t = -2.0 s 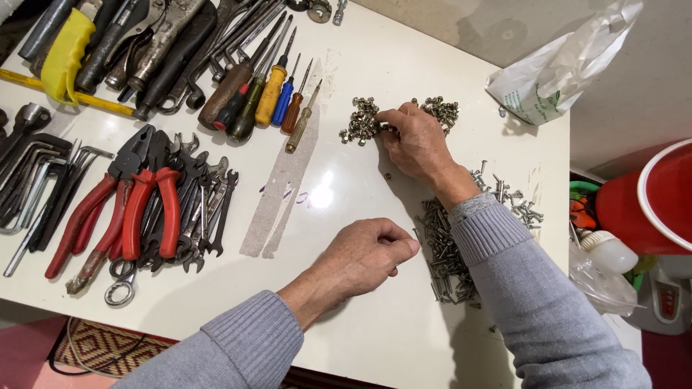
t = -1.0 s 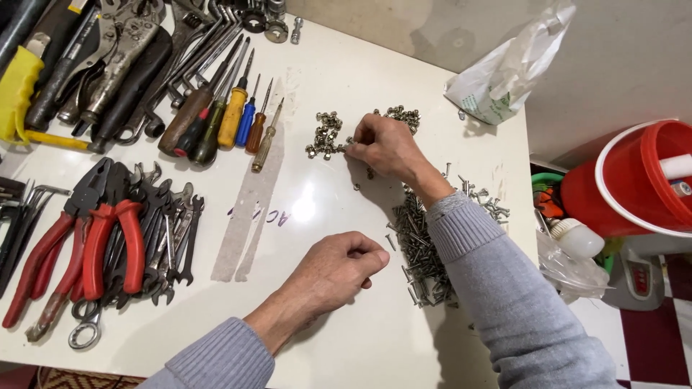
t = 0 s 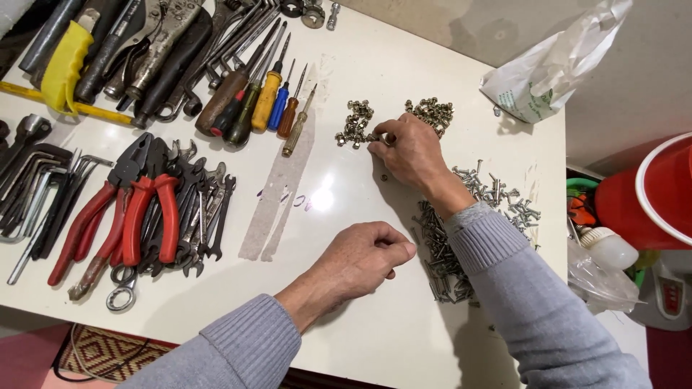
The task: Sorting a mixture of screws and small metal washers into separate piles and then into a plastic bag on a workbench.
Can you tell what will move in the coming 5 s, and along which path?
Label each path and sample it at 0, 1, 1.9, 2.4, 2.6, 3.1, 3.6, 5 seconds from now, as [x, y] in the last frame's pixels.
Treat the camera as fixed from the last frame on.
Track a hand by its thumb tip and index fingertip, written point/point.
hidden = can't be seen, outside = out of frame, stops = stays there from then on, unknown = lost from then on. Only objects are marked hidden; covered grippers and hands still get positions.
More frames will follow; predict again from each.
pinch of small metal nuts: [371, 138] [366, 132] [447, 121] hidden hidden hidden hidden hidden
pinch of small metal nuts: hidden hidden hidden hidden hidden [344, 142] [355, 150] [385, 121]
left hand: [409, 246]/[403, 250] [404, 236]/[400, 238] [411, 240]/[403, 243] [352, 195]/[353, 193] [343, 159]/[333, 149] [351, 147]/[338, 140] [358, 163]/[349, 156] [393, 122]/[384, 122]
right hand: [378, 144]/[377, 132] [368, 139]/[369, 129] [444, 132]/[445, 117] outside/[469, 352] outside/[452, 380] [454, 283]/[455, 247] [401, 233]/[400, 214] [378, 270]/[382, 265]

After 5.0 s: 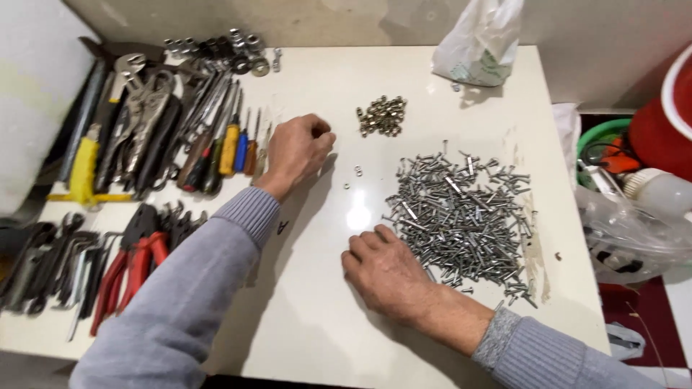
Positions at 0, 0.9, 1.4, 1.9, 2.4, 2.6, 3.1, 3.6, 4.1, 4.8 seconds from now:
pinch of small metal nuts: hidden [307, 157] [312, 158] [306, 162] [301, 160] [304, 153] [355, 116] [363, 109] hidden hidden
left hand: [333, 130]/[330, 132] [310, 165]/[304, 152] [315, 167]/[312, 152] [318, 174]/[313, 158] [316, 166]/[307, 156] [314, 158]/[311, 145] [355, 123]/[359, 109] [366, 116]/[370, 94] [319, 174]/[311, 160] [310, 144]/[309, 132]

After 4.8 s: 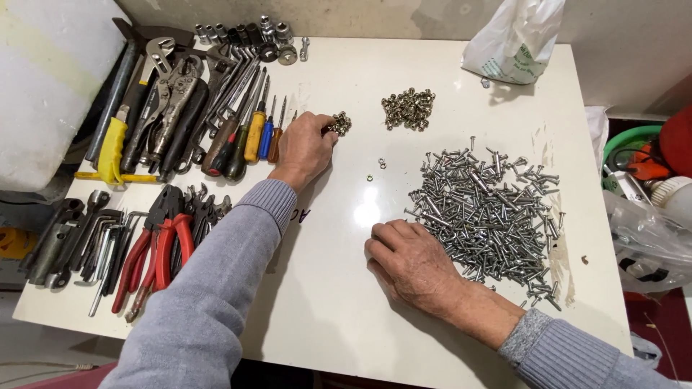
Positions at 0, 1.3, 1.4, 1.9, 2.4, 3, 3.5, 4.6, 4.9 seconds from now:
pinch of small metal nuts: [330, 129] [403, 106] [401, 106] hidden hidden hidden hidden hidden hidden
pinch of small metal nuts: hidden hidden hidden hidden [335, 126] [344, 140] [392, 136] hidden hidden
left hand: [334, 135]/[333, 123] [407, 112]/[399, 104] [409, 113]/[394, 100] [327, 127]/[327, 120] [350, 136]/[332, 132] [343, 151]/[339, 137] [394, 144]/[391, 135] [342, 126]/[331, 117] [332, 125]/[327, 125]

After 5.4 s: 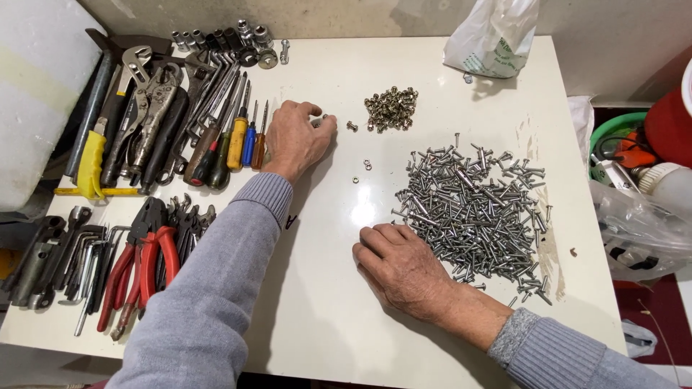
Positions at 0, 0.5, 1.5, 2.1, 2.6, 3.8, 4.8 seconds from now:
pinch of small metal nuts: [318, 121] [339, 118] [366, 114] hidden hidden hidden hidden
left hand: [332, 116]/[318, 114] [349, 123]/[341, 116] [364, 119]/[367, 111] [330, 97]/[332, 94] [325, 139]/[318, 120] [325, 140]/[328, 129] [310, 123]/[312, 114]

